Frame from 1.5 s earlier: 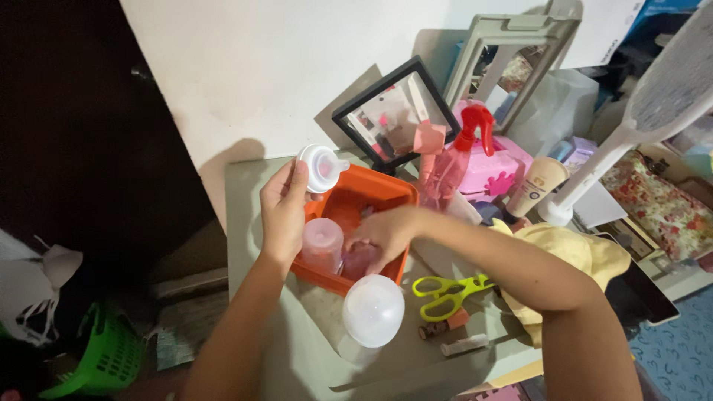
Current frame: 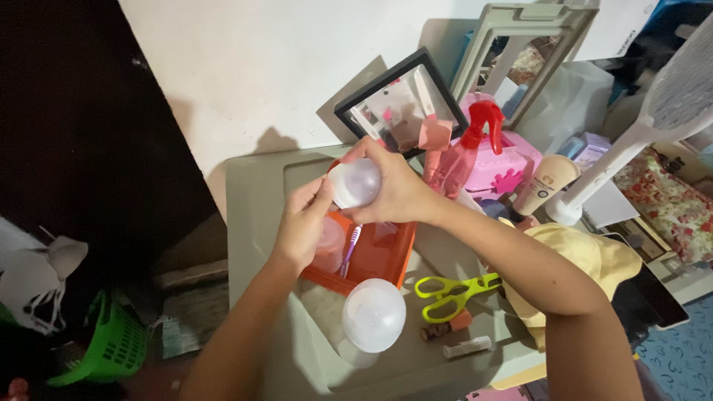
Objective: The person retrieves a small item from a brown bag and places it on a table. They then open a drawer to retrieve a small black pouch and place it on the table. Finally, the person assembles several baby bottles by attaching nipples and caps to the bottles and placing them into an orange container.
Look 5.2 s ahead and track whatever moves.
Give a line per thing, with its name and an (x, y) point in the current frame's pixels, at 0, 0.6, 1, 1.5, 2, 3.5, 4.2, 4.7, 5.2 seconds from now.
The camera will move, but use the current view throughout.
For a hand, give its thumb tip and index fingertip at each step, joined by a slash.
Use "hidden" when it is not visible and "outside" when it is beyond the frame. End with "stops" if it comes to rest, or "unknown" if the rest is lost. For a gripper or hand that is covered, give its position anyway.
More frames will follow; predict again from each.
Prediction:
orange plastic container: (365, 239) (365, 239) (365, 239) (365, 239) (365, 239) (365, 239) (371, 248) (382, 254) (362, 294)
clear bottle cap: (360, 182) (356, 196) (352, 204) hidden hidden (355, 203) (355, 203) (344, 200) (282, 206)
tall clear baby bottle: (361, 346) (361, 346) (359, 335) (380, 193) (405, 192) (381, 223) (391, 219) (387, 218) (351, 214)
capped bottle top with white ring: (373, 314) (373, 314) (373, 304) (301, 198) (346, 221) (365, 271) (365, 271) (373, 273) (356, 280)
short clear baby bottle: (328, 242) (328, 242) (328, 242) (328, 242) hidden (335, 229) (335, 220) (331, 224) (284, 244)
left hand: (327, 179)/(348, 181) (353, 291)/(373, 215) (354, 349)/(397, 288) (344, 229)/(301, 171) (365, 252)/(336, 190) (318, 247)/(329, 208) (311, 204)/(303, 194) (309, 208)/(313, 205) (242, 235)/(252, 222)
right hand: (349, 215)/(348, 161) (360, 225)/(341, 182) (370, 226)/(347, 189) (419, 175)/(364, 170) (422, 218)/(395, 173) (395, 237)/(358, 197) (435, 233)/(403, 182) (474, 250)/(462, 226) (451, 242)/(420, 215)

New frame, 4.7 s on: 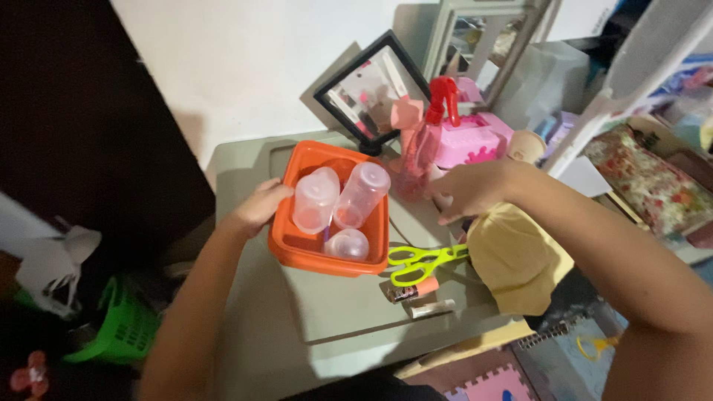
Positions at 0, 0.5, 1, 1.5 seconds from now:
orange plastic container: (332, 209) (287, 220) (67, 273) outside
clear bottle cap: (324, 180) (256, 177) (21, 246) outside
tall clear baby bottle: (361, 195) (311, 179) (77, 207) outside
capped bottle top with white ring: (348, 246) (320, 242) (163, 253) outside
short clear baby bottle: (313, 204) (261, 214) (102, 263) outside
left hand: (292, 189)/(299, 187) (222, 205)/(234, 196) (28, 278)/(38, 268) outside
right hand: (443, 224)/(435, 203) (417, 214)/(391, 191) (264, 223)/(231, 201) outside

